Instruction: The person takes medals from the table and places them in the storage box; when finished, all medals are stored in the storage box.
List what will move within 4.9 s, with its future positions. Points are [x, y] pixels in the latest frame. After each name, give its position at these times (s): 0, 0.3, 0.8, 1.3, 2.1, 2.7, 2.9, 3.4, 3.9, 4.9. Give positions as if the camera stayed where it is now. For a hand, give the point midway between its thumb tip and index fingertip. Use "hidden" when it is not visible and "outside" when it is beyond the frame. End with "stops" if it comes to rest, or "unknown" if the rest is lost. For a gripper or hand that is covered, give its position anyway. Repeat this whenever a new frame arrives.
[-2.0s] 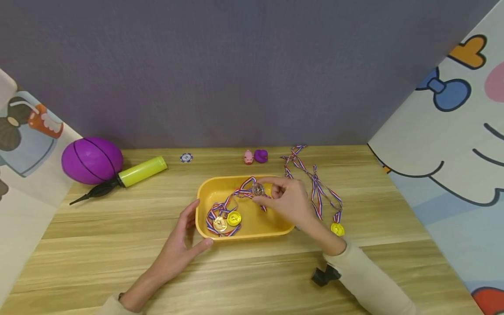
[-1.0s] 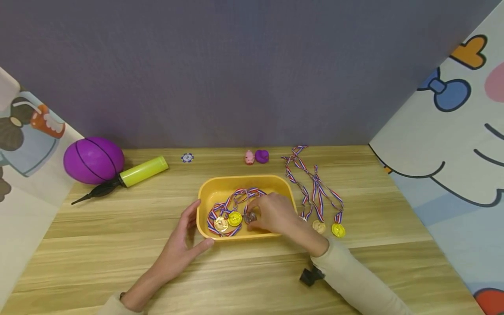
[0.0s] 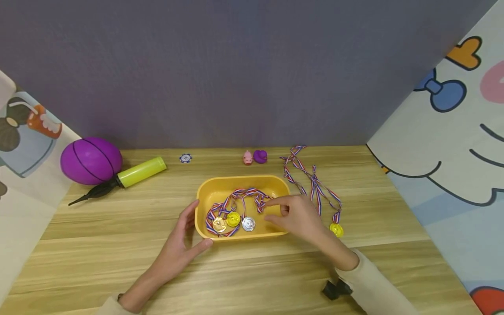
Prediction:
gold medal with striped ribbon: [336, 230] [336, 230] [336, 230] [336, 230] [338, 222] [340, 218] [340, 215] [343, 210] [345, 208] [364, 188]
right hand: [267, 213] [282, 210] [309, 210] [328, 211] [339, 217] [346, 222] [345, 219] [347, 212] [349, 211] [369, 190]

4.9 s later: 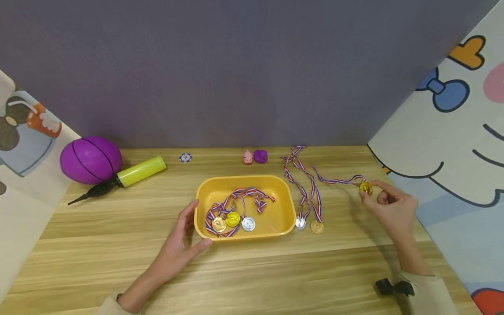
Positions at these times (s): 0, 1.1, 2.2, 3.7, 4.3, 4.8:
gold medal with striped ribbon: [365, 188] [367, 160] [317, 160] [260, 209] [260, 214] [262, 214]
right hand: [370, 190] [372, 159] [321, 160] [260, 212] [258, 221] [258, 221]

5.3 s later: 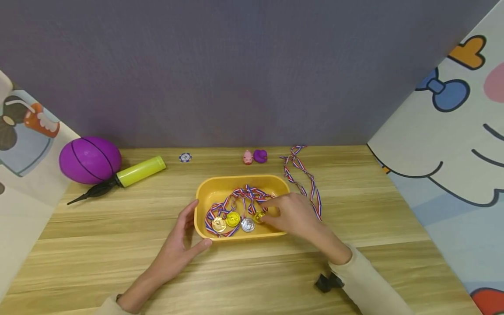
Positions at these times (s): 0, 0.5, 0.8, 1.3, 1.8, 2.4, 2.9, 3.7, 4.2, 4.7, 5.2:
bronze medal with striped ribbon: [317, 228] [317, 228] [317, 228] [317, 228] [317, 228] [317, 227] [329, 221] [331, 214] [332, 213] [336, 210] [358, 188]
right hand: [262, 215] [277, 208] [288, 208] [303, 210] [315, 215] [318, 224] [331, 217] [335, 219] [335, 216] [339, 213] [361, 189]

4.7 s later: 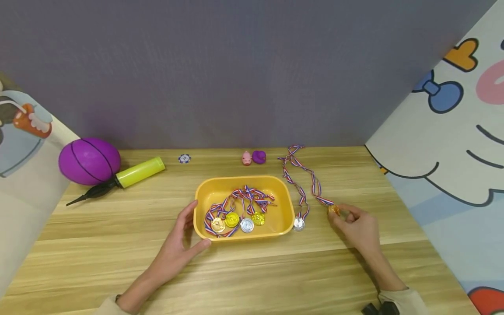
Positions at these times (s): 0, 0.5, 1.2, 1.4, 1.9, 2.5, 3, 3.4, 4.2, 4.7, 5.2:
bronze medal with striped ribbon: [334, 210] [355, 188] [371, 158] [373, 151] [385, 133] [389, 108] [364, 93] [324, 116] [280, 178] [274, 204] [278, 211]
right hand: [337, 213] [359, 189] [376, 158] [379, 151] [391, 133] [396, 108] [370, 96] [328, 116] [282, 181] [275, 206] [278, 212]

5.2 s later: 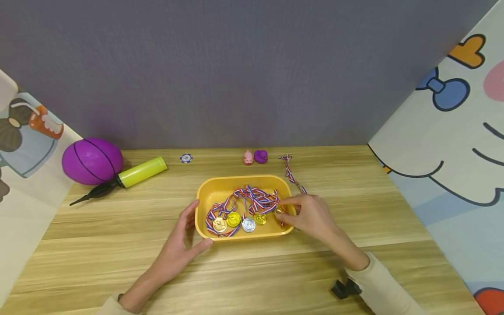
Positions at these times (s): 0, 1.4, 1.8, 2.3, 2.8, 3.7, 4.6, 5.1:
bronze medal with striped ribbon: [280, 211] [274, 222] stops
silver medal with striped ribbon: [301, 223] [301, 223] [301, 222] [311, 217] [313, 215] [319, 206] [335, 169] [338, 152]
right hand: [280, 212] [304, 207] [302, 224] [312, 216] [315, 216] [320, 208] [338, 170] [342, 153]

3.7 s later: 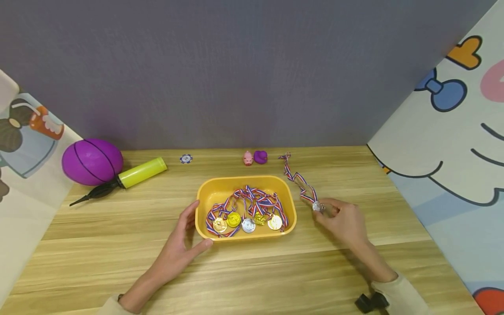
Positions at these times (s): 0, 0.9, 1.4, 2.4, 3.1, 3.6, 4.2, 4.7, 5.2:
silver medal with striped ribbon: [318, 207] [334, 169] [337, 152] [349, 129] [320, 137] [277, 171] [251, 199] [247, 204] [246, 206]
right hand: [320, 208] [338, 170] [341, 153] [354, 129] [323, 136] [279, 171] [250, 201] [245, 206] [250, 204]

